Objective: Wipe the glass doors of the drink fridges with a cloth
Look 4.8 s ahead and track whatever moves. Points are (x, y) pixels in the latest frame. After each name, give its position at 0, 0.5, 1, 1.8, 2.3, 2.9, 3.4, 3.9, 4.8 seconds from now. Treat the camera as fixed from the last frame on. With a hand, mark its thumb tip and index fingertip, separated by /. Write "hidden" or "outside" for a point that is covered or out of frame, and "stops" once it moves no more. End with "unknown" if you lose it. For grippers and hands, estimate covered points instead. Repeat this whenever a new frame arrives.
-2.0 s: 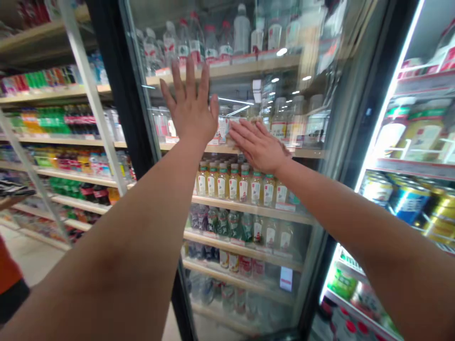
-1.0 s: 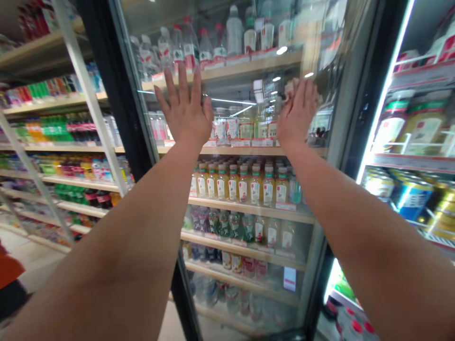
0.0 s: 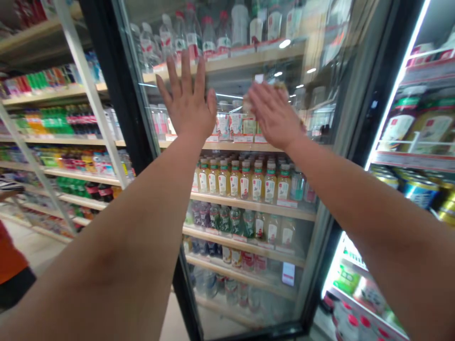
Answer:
crumpled beige patterned cloth: (269, 99) (312, 97) (269, 114) (278, 113) (292, 81) (250, 94) (232, 121) (199, 110) (211, 124)
left hand: (215, 92)/(205, 57) (215, 91)/(205, 55) (214, 92)/(204, 56) (214, 93)/(204, 56) (214, 90)/(202, 55) (252, 141)/(241, 112) (222, 111)/(231, 106) (205, 117)/(204, 85) (217, 143)/(232, 118)
right hand: (259, 116)/(248, 93) (294, 109)/(302, 83) (263, 118)/(254, 93) (268, 124)/(259, 101) (273, 101)/(273, 75) (271, 79)/(273, 46) (277, 97)/(290, 65) (274, 97)/(294, 68) (271, 101)/(283, 70)

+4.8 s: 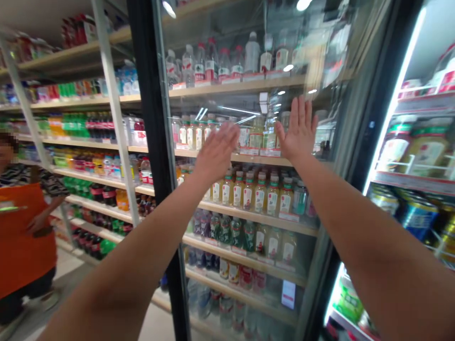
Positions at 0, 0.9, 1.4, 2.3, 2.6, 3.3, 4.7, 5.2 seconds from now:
crumpled beige patterned cloth: (225, 138) (205, 134) (217, 146) (245, 151) (246, 156) (249, 123) (283, 113) (267, 138)
left hand: (229, 155)/(244, 135) (226, 150)/(227, 124) (226, 156)/(230, 136) (246, 151)/(262, 138) (248, 151)/(259, 133) (263, 132)/(262, 108) (271, 163)/(287, 157) (245, 127)/(243, 101)
right hand: (279, 122)/(290, 97) (276, 121)/(291, 100) (276, 122)/(292, 101) (282, 125)/(290, 105) (285, 127)/(291, 106) (266, 143)/(270, 117) (279, 135)/(276, 116) (270, 149)/(262, 138)

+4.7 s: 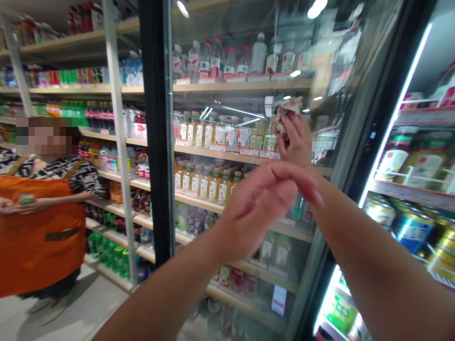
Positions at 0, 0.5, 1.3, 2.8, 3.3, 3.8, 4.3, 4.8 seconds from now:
crumpled beige patterned cloth: (287, 116) (268, 139) (263, 126) (312, 121) (280, 133) (270, 138) (297, 125) (271, 143)
left hand: (273, 161)/(289, 157) (247, 127)/(247, 100) stops
right hand: (281, 137)/(279, 118) (271, 150)/(264, 139) (268, 137)/(260, 129) (294, 131)/(293, 108) (279, 141)/(271, 123) (275, 146)/(260, 129) (288, 140)/(284, 115) (280, 146)/(265, 129)

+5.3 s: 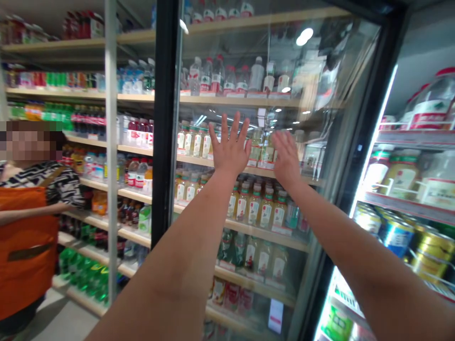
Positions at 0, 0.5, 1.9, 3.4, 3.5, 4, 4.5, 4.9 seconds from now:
crumpled beige patterned cloth: (283, 143) (290, 142) (297, 137) (300, 134) (304, 132) (269, 134) (285, 131) (288, 134)
right hand: (279, 157)/(269, 138) (283, 153)/(275, 134) (284, 150)/(278, 128) (290, 146)/(283, 126) (291, 143)/(287, 120) (275, 137)/(265, 121) (281, 141)/(271, 123) (280, 145)/(271, 127)

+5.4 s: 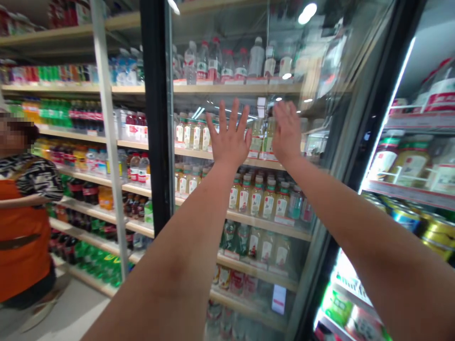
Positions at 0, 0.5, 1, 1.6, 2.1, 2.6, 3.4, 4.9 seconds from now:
crumpled beige patterned cloth: (283, 117) (271, 123) (294, 108) (274, 129) (296, 115) (266, 135) (277, 136) (277, 129)
right hand: (280, 127)/(270, 107) (272, 129)/(259, 113) (283, 123)/(277, 101) (276, 133)/(263, 116) (284, 127)/(276, 106) (275, 138)/(261, 122) (279, 140)/(266, 124) (276, 133)/(264, 116)

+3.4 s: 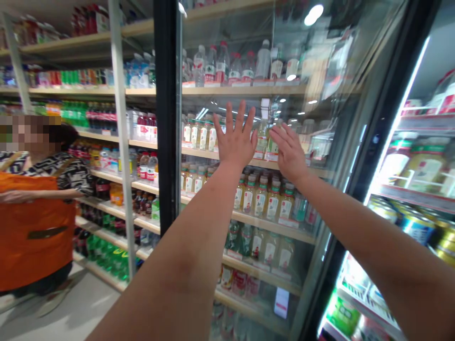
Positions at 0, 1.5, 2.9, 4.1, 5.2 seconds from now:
crumpled beige patterned cloth: (282, 136) (282, 129) (281, 125) (270, 133) (268, 126)
right hand: (284, 140)/(272, 124) (281, 133)/(270, 116) (283, 131)/(272, 114) (275, 135)/(262, 120) (273, 130)/(264, 111)

